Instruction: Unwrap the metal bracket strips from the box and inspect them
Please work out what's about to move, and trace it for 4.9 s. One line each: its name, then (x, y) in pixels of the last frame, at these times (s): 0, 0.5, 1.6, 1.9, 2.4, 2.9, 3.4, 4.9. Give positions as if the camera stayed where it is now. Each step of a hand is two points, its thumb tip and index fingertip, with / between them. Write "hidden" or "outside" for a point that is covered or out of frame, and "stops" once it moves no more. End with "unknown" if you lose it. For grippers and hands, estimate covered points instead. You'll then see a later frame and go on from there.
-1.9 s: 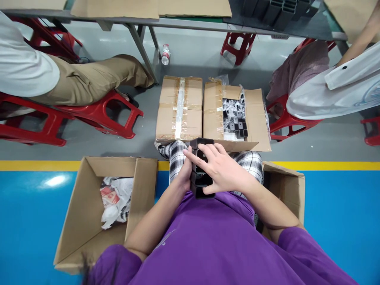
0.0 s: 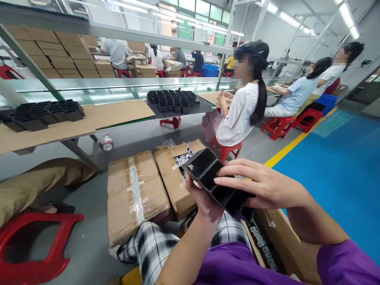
row of black rectangular shells: (217, 182) (215, 183) (214, 181) (213, 181) (209, 178) (210, 179) (203, 176) (200, 178)
left hand: (188, 172)/(210, 166) (185, 173)/(209, 166) (187, 170)/(213, 165) (187, 170)/(211, 165) (186, 169)/(206, 161) (185, 170)/(204, 162) (179, 168)/(196, 160) (173, 173)/(193, 161)
right hand: (239, 193)/(213, 181) (236, 194)/(213, 183) (231, 200)/(226, 163) (230, 202)/(223, 161) (225, 198)/(220, 171) (227, 194)/(214, 160) (221, 193)/(211, 164) (216, 193)/(209, 166)

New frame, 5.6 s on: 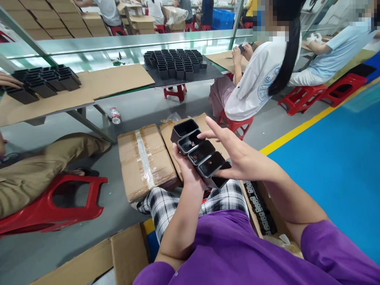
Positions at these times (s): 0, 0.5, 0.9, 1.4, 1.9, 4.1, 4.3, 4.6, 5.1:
row of black rectangular shells: (201, 153) (200, 153) (199, 155) (196, 156) (183, 160) (180, 168) (180, 168) (180, 166) (183, 162)
left hand: (172, 143)/(193, 136) (169, 145)/(197, 139) (168, 144)/(200, 140) (158, 147)/(190, 135) (142, 164)/(181, 144) unknown
right hand: (210, 174)/(203, 120) (213, 179)/(218, 117) (212, 180)/(213, 120) (213, 184)/(214, 125) (218, 179)/(213, 136) (188, 185)/(193, 149) (187, 186)/(194, 150) (188, 186)/(194, 150) (191, 184)/(196, 149)

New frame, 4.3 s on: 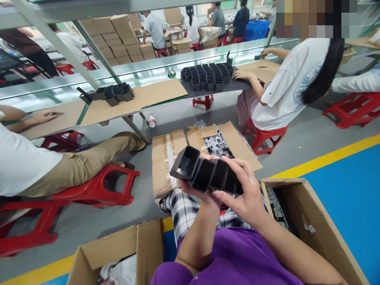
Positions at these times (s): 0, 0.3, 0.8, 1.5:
row of black rectangular shells: (208, 173) (207, 171) (211, 168) (214, 161)
left hand: (183, 171)/(206, 151) (184, 176)/(207, 158) (183, 171)/(211, 154) (188, 154)/(206, 151)
right hand: (213, 191)/(223, 158) (214, 192)/(223, 158) (217, 190)/(225, 157) (231, 179)/(225, 149)

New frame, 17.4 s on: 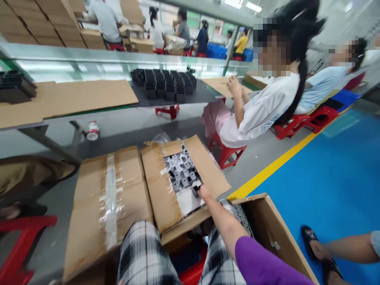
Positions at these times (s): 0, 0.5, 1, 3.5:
black rectangular shells: (197, 191) (194, 195) (173, 224) outside
right hand: (194, 203)/(197, 199) (199, 197)/(196, 194) (176, 224)/(180, 227) (186, 253)/(157, 266)

